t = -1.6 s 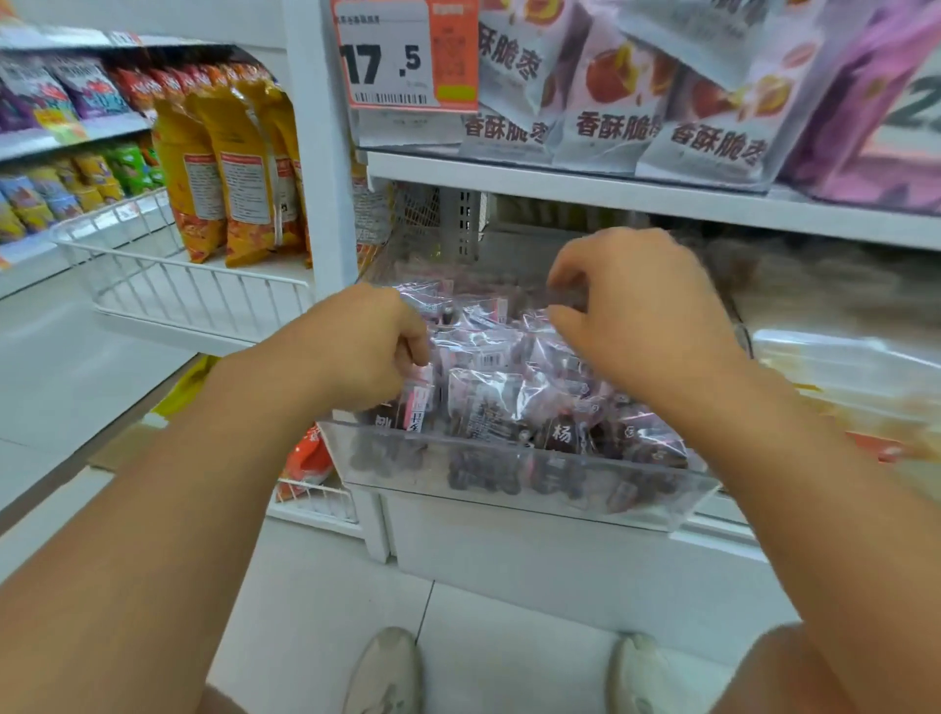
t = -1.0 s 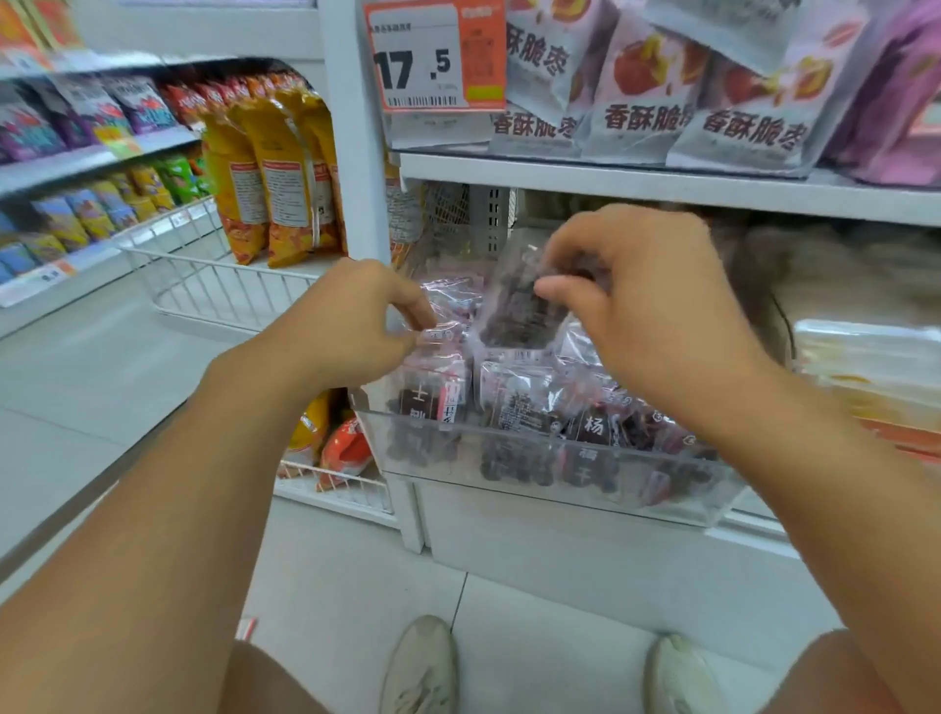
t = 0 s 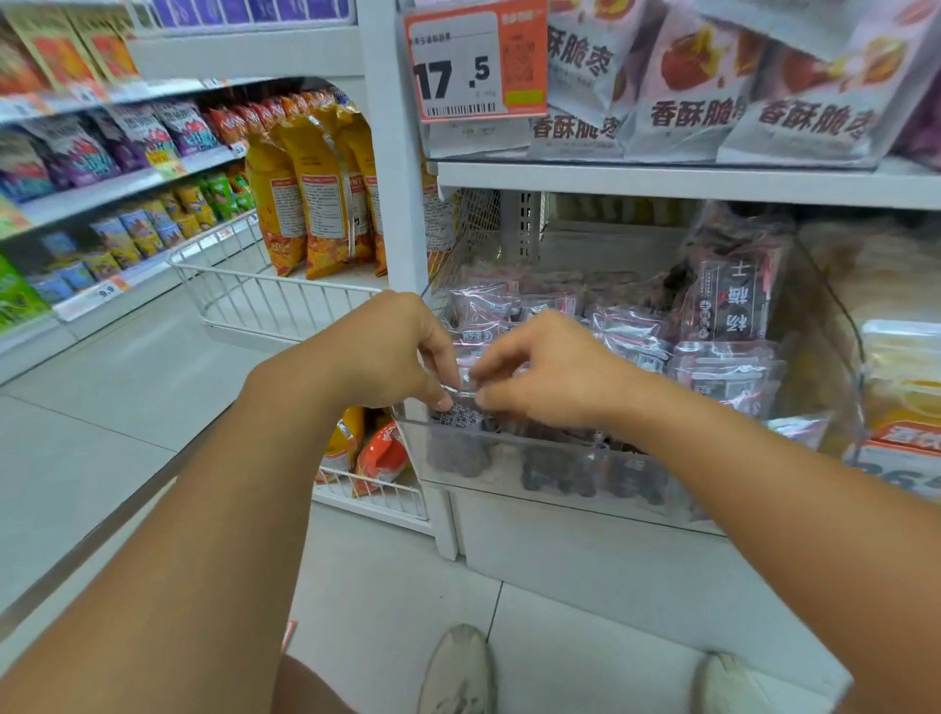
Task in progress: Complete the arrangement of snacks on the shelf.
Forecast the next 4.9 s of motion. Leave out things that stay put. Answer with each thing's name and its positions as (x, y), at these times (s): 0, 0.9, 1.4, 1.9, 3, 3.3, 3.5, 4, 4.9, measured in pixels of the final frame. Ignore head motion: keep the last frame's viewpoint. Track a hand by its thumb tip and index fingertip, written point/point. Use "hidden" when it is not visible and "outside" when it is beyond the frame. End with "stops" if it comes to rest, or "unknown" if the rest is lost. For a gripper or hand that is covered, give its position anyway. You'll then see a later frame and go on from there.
clear packet of dried bayberries: (731, 294) (731, 294) (724, 282) (630, 320) (548, 447) (548, 433) (551, 449) stops
left hand: (455, 407)/(459, 388) (467, 360)/(469, 334) (577, 435)/(578, 372) (534, 408)/(510, 374) (581, 346)/(546, 387) (572, 391)/(554, 375) (575, 394)/(556, 376) (565, 423)/(557, 389) (676, 412)/(655, 339)
right hand: (483, 400)/(474, 389) (516, 321)/(483, 313) (722, 322)/(733, 272) (605, 324)/(637, 269) (522, 413)/(551, 435) (599, 365)/(591, 357) (595, 380)/(594, 377) (605, 367)/(579, 364) (697, 296)/(731, 264)

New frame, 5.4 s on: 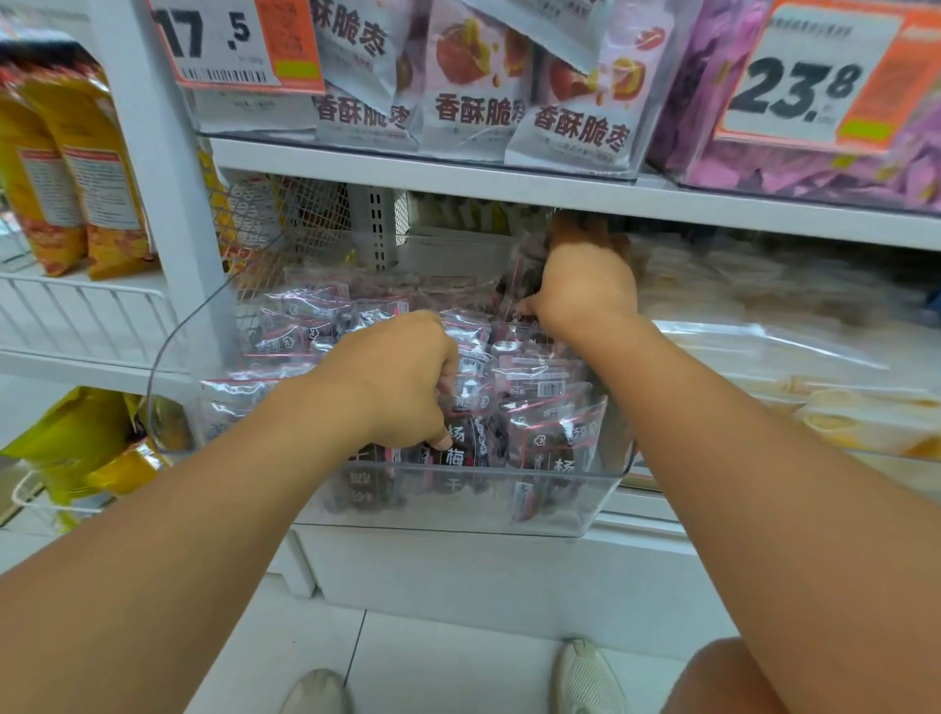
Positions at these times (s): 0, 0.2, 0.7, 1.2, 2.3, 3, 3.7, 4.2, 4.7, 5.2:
clear packet of dried bayberries: (532, 280) (536, 301) (494, 311) (465, 460) (465, 417) stops
clear packet of dried bayberries: hidden hidden hidden (532, 265) (488, 348) (452, 436) (458, 453) (449, 478) stops
left hand: (457, 445)/(444, 396) (460, 439)/(441, 389) (444, 413)/(438, 380) (452, 391)/(433, 390) (472, 438)/(463, 367) (423, 403)/(442, 408) (456, 390)/(437, 417) (462, 417)/(439, 402) (485, 382)/(454, 356) (468, 382)/(441, 338)
right hand: (531, 301)/(556, 233) (529, 323)/(556, 298) (488, 314)/(550, 285) (433, 423)/(486, 435) (501, 361)/(508, 337) (457, 458)/(487, 429) (481, 420)/(494, 443) (486, 357)/(482, 355) (547, 291)/(545, 284) (543, 328)/(542, 330)

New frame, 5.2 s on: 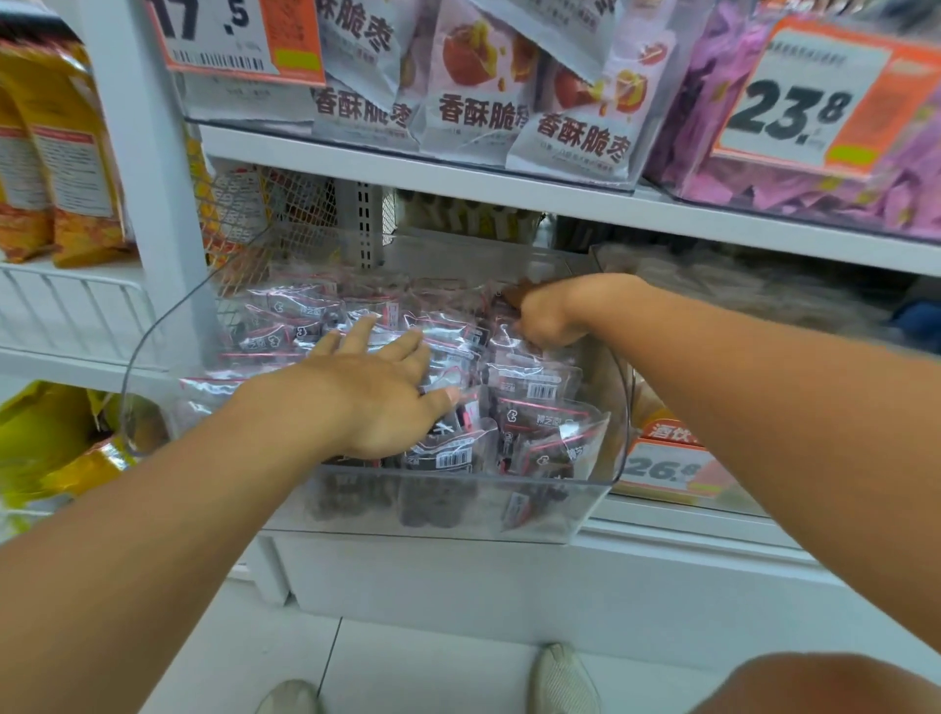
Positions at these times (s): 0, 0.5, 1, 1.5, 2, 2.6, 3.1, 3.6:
clear plastic snack bin: (400, 397) (400, 397) (400, 397) (400, 397) (404, 391) (418, 347) (409, 350) (409, 350)
left hand: (460, 386)/(432, 341) (467, 400)/(488, 350) (389, 402)/(397, 337) (370, 392)/(358, 332) (321, 484)/(301, 482) (322, 403)/(315, 399) (692, 436)/(693, 401) (693, 427)/(697, 380)
right hand: (533, 334)/(531, 336) (469, 411)/(515, 345) (430, 413)/(484, 333) (511, 447)/(540, 420) (505, 495)/(508, 471) (495, 422)/(499, 419) (754, 459)/(746, 441) (795, 446)/(786, 439)

